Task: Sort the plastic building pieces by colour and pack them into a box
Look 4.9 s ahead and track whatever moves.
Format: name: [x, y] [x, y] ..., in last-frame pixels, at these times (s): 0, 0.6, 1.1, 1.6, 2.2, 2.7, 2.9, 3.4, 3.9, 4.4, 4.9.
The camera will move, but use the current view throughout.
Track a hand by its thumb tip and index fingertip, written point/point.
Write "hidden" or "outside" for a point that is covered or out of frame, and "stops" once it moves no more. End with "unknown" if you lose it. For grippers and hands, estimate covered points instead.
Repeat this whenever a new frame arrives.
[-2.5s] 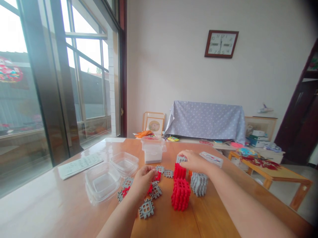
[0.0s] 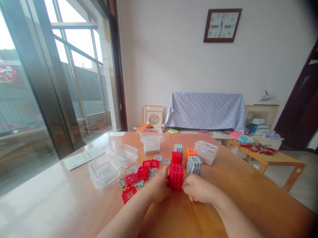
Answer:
stack of red building pieces: [175, 177] [176, 172] [176, 170] [173, 175] stops
red square building piece: [143, 173] [143, 173] [143, 173] [146, 167] [150, 159] [166, 163] [170, 164] [172, 164] [176, 161] stops
left hand: [172, 191]/[175, 170] [171, 185]/[172, 165] [170, 183]/[172, 168] [148, 170]/[146, 166] [150, 160]/[150, 159] [161, 161]/[164, 161] [164, 163]/[166, 163] [166, 163]/[167, 163] [158, 159]/[158, 158] [167, 164]/[167, 163] [159, 161]/[159, 159]
right hand: [187, 193]/[189, 197] [185, 187]/[184, 188] [185, 186]/[184, 188] [186, 186]/[187, 190] [185, 184]/[187, 189] [176, 174]/[176, 178] [177, 173]/[176, 173] [181, 170]/[178, 170] [183, 165]/[183, 166] stops

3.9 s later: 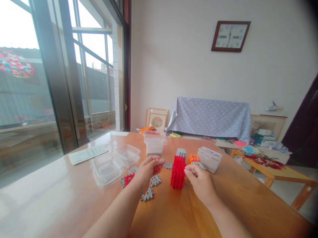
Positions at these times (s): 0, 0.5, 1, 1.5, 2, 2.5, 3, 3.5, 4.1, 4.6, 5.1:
red square building piece: [148, 166] [148, 166] hidden hidden hidden hidden [157, 163] [169, 174] [169, 175] [179, 164] [179, 164]
left hand: [161, 161]/[161, 160] [170, 167]/[170, 166] [163, 163]/[162, 161] [156, 163]/[156, 162] [151, 161]/[152, 161] [148, 172]/[149, 171] [158, 158]/[158, 160] [169, 167]/[168, 169] [169, 165]/[170, 170] [165, 162]/[167, 165] [164, 162]/[163, 165]
right hand: [186, 170]/[186, 171] [186, 170]/[186, 171] [187, 171]/[186, 171] [187, 172]/[186, 172] [188, 171]/[188, 171] [186, 172]/[185, 175] [187, 172]/[184, 173] [181, 177]/[177, 177] [179, 182]/[177, 182] [186, 172]/[185, 172] [187, 170]/[187, 172]

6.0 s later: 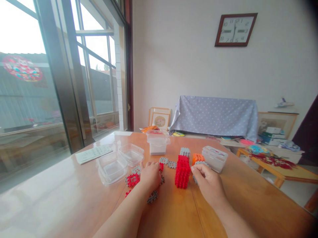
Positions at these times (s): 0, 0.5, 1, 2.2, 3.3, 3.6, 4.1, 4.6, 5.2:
red square building piece: [160, 167] [158, 162] [170, 159] [175, 167] [183, 161] stops
red square building piece: [142, 174] [142, 174] [142, 174] [142, 174] [142, 174] [142, 174] [142, 174] [149, 175] [160, 160]
left hand: [159, 172]/[160, 171] [156, 164]/[157, 166] [166, 160]/[165, 162] [175, 167]/[170, 168] [160, 157]/[159, 160] [157, 156]/[156, 159] [156, 156]/[155, 159] [150, 184]/[149, 173] [160, 160]/[158, 160]
right hand: [193, 169]/[192, 173] [194, 169]/[193, 173] [188, 174]/[186, 171] [184, 178]/[183, 177] [192, 169]/[192, 170] [191, 170]/[191, 169] [191, 170]/[192, 170] [192, 171]/[191, 173] [191, 173]/[189, 175]

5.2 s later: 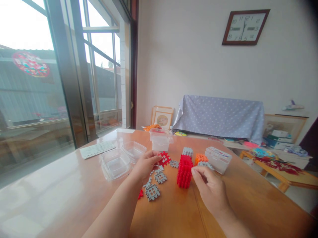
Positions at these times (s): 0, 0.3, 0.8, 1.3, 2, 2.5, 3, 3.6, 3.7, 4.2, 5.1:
red square building piece: [163, 159] [173, 163] [176, 173] [183, 171] [188, 159] [187, 159] [187, 159] [187, 159] [187, 159] [187, 159] hidden
red square building piece: [135, 176] [135, 176] [135, 176] [135, 176] [135, 176] [135, 176] hidden hidden hidden hidden [184, 168]
left hand: [163, 158]/[161, 158] [172, 164]/[168, 163] [177, 169]/[176, 167] [180, 172]/[177, 166] [173, 161]/[170, 160] [168, 159]/[164, 159] [161, 156]/[159, 156] [148, 168]/[148, 164] [145, 176]/[146, 170] [140, 177]/[142, 175] [181, 171]/[173, 169]
right hand: [195, 173]/[193, 174] [187, 177]/[185, 175] [192, 175]/[189, 171] [192, 173]/[189, 172] [197, 168]/[195, 168] [196, 167]/[195, 166] [198, 169]/[196, 171] [192, 177]/[192, 184] [192, 178]/[191, 185] [196, 175]/[194, 181] [189, 176]/[185, 176]

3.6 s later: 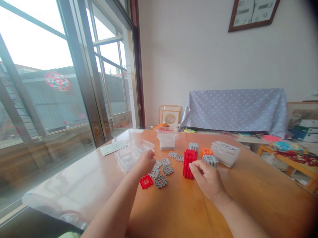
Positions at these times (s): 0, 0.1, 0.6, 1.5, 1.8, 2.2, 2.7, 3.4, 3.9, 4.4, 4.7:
red square building piece: hidden hidden hidden [183, 158] [189, 155] [192, 152] stops
red square building piece: [146, 182] [146, 182] [146, 182] [146, 182] [146, 182] [146, 182] [146, 182] [146, 182] [146, 182] [149, 169] [167, 163]
left hand: [155, 161]/[155, 157] [153, 167]/[153, 163] [149, 169]/[150, 167] [182, 161]/[176, 160] [181, 159]/[177, 160] [172, 159]/[167, 160] [170, 159]/[166, 160] [168, 159]/[165, 161] [153, 174]/[152, 170] [152, 172]/[152, 173] [170, 165]/[169, 161]
right hand: [192, 166]/[193, 173] [192, 167]/[192, 173] [196, 164]/[194, 169] [190, 166]/[187, 165] [196, 162]/[194, 162] [201, 158]/[198, 158] [200, 158]/[198, 158] [199, 158]/[198, 159] [198, 162]/[197, 164] [197, 162]/[196, 164] [190, 167]/[187, 166]

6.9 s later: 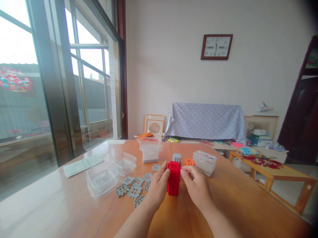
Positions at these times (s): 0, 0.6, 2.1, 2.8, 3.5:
left hand: [170, 170]/[169, 162] [172, 168]/[170, 162] [152, 186]/[154, 181] [137, 222]/[139, 220] [139, 227]/[142, 222]
right hand: [183, 171]/[182, 171] [183, 172]/[180, 170] [168, 212]/[169, 217] [172, 218]/[172, 226] [170, 216]/[172, 224]

